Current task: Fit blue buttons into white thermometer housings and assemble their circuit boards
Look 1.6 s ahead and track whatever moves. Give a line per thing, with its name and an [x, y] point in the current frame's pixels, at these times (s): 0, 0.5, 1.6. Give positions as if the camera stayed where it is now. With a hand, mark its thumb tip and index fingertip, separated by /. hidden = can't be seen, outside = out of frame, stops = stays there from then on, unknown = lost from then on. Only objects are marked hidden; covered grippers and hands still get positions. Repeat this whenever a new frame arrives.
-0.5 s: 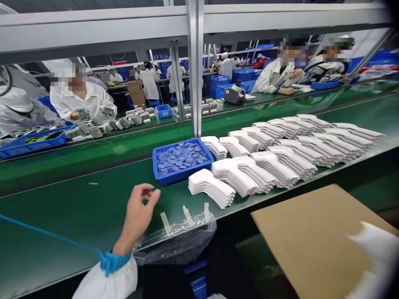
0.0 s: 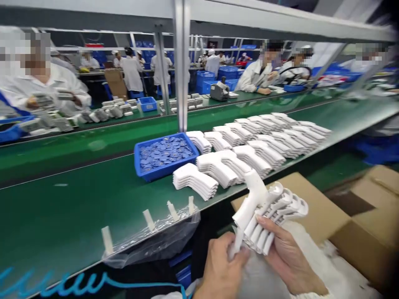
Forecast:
stack of white thermometer housings: [267, 213] outside [221, 235]
thin white packing sheet: [265, 276] outside [284, 266]
left hand: [248, 256]/[236, 240] [309, 258]/[284, 228] [182, 231]/[189, 203]
right hand: [255, 216]/[255, 203] [396, 265]/[393, 249] [209, 247]/[215, 222]

